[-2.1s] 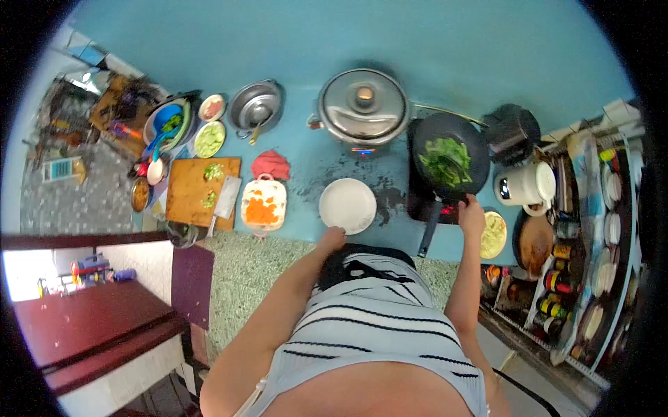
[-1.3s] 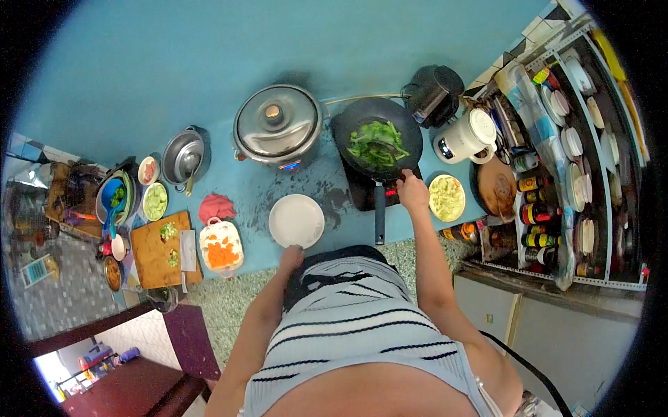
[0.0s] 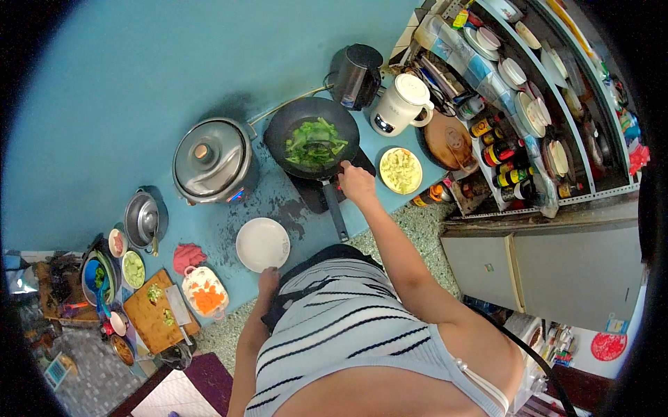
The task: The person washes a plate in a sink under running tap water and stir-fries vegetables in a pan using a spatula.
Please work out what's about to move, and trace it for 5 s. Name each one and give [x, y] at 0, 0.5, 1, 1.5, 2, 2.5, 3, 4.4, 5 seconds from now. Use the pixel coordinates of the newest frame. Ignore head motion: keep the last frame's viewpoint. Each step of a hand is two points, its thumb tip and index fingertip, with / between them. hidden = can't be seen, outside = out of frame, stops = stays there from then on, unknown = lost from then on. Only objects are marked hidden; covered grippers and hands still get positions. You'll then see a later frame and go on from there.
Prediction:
metal spatula with dark red handle: [337, 163] [338, 163] [345, 151] [339, 141] [336, 140] [331, 152] [337, 164] [351, 150] [341, 135]
right hand: [343, 175]/[347, 169] [344, 177]/[348, 171] [358, 173]/[359, 159] [350, 154]/[351, 146] [347, 151]/[348, 144] [344, 165]/[344, 157] [356, 178]/[356, 169] [359, 167]/[363, 161] [347, 151]/[351, 146]

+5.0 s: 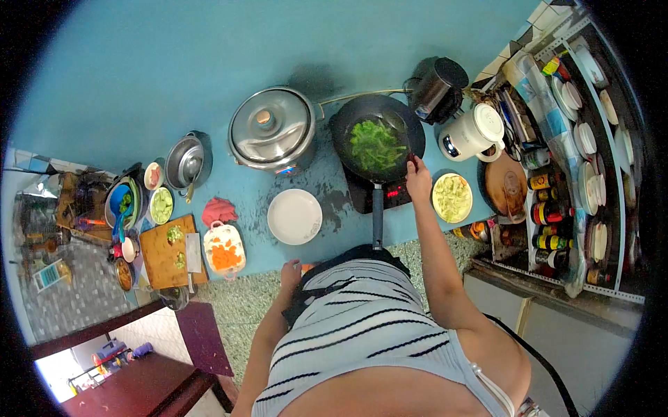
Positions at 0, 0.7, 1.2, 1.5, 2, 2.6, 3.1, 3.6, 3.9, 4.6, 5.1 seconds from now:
metal spatula with dark red handle: [408, 145] [394, 162] [407, 173] [409, 170] [398, 166] stops
yellow bowl of cauliflower pieces: [452, 198] [452, 198] [452, 198] [452, 198] [452, 198] [452, 197] [455, 200] [429, 190] [292, 217] [226, 186] [223, 187]
left hand: [300, 264]/[297, 260] [301, 260]/[298, 256] [304, 252]/[302, 247] [299, 254]/[297, 249] [299, 256]/[296, 251] [306, 263]/[302, 260] [333, 239]/[329, 236] [335, 219]/[333, 218] [285, 240]/[285, 237] [236, 259]/[238, 255] [217, 218]/[214, 212]
right hand: [410, 163]/[414, 159] [402, 183]/[406, 172] [413, 196]/[420, 187] [408, 191]/[416, 185] [396, 194]/[409, 181] [434, 211]/[428, 211] [445, 217]/[443, 215] [453, 209]/[449, 211] [325, 221]/[324, 223] [243, 193]/[244, 194] [239, 197]/[241, 199]

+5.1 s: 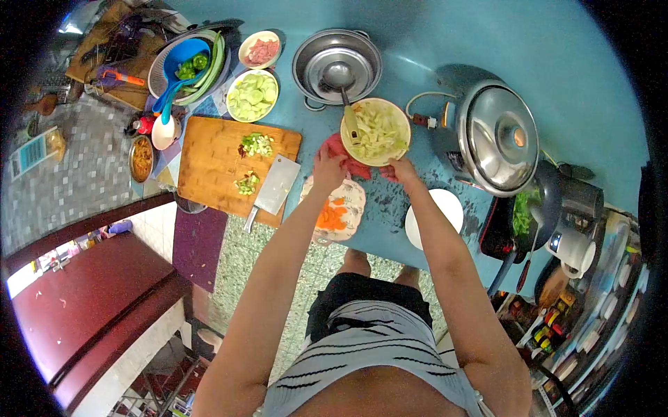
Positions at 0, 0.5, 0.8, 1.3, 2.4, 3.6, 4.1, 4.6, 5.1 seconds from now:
metal spatula with dark red handle: [533, 247] [533, 247] [533, 247] [533, 247] [535, 243] [530, 239] [530, 240] [533, 257] [543, 258]
pink two-handled dish of carrot slices: [334, 208] [334, 208] [334, 208] [339, 200] [355, 208] stops
red cloth: [344, 155] [322, 139] stops
left hand: [345, 165]/[345, 155] [313, 140]/[308, 130] [310, 161]/[309, 152] [311, 209]/[300, 203] [482, 267]/[484, 260] [442, 264]/[441, 252] unknown
right hand: [388, 158]/[385, 159] [385, 162]/[379, 166] [370, 182]/[371, 187] [371, 200]/[375, 200] [523, 274]/[535, 268] [530, 262]/[526, 260] [529, 261]/[524, 258] [534, 285]/[528, 282] [540, 289]/[543, 283]

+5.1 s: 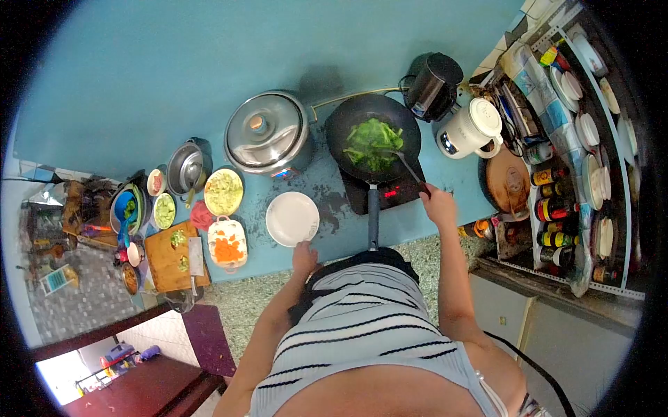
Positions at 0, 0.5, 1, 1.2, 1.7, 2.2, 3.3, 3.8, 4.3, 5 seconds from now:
metal spatula with dark red handle: [408, 168] [403, 158] [398, 142] [386, 146] [387, 162] [373, 163] [400, 161] [399, 160] [393, 164] [382, 164]
left hand: [314, 250]/[310, 242] [315, 251]/[311, 244] [307, 252]/[304, 245] [303, 252]/[300, 245] [298, 251]/[295, 244] [298, 250]/[296, 242] unknown
right hand: [423, 196]/[428, 188] [409, 181]/[414, 176] [399, 161]/[405, 157] [388, 161]/[395, 155] [389, 180]/[395, 175] [382, 186]/[383, 183] [397, 183]/[405, 179] [406, 182]/[411, 176] [401, 187]/[403, 183] [396, 189]/[395, 184]

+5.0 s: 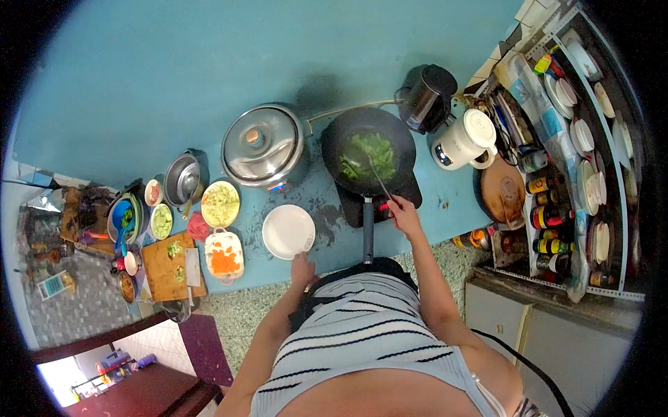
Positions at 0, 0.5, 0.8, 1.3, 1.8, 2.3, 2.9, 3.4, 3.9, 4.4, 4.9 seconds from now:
metal spatula with dark red handle: [377, 177] [372, 182] [389, 176] [405, 180] [400, 183] [399, 175] [392, 160] [368, 177] [391, 185] [395, 170] [386, 159]
left hand: [313, 262]/[307, 253] [308, 262]/[303, 252] [304, 264]/[299, 255] [302, 264]/[298, 255] [303, 264]/[298, 255] [303, 264]/[299, 256] [299, 267]/[295, 259] stops
right hand: [390, 202]/[389, 197] [387, 204]/[386, 201] [393, 199]/[394, 195] [404, 201]/[411, 194] [405, 204]/[405, 202] [403, 196]/[405, 193] [393, 175]/[400, 170] [379, 198]/[385, 187] [405, 207]/[410, 200] [398, 188]/[405, 184] [390, 176]/[396, 171]

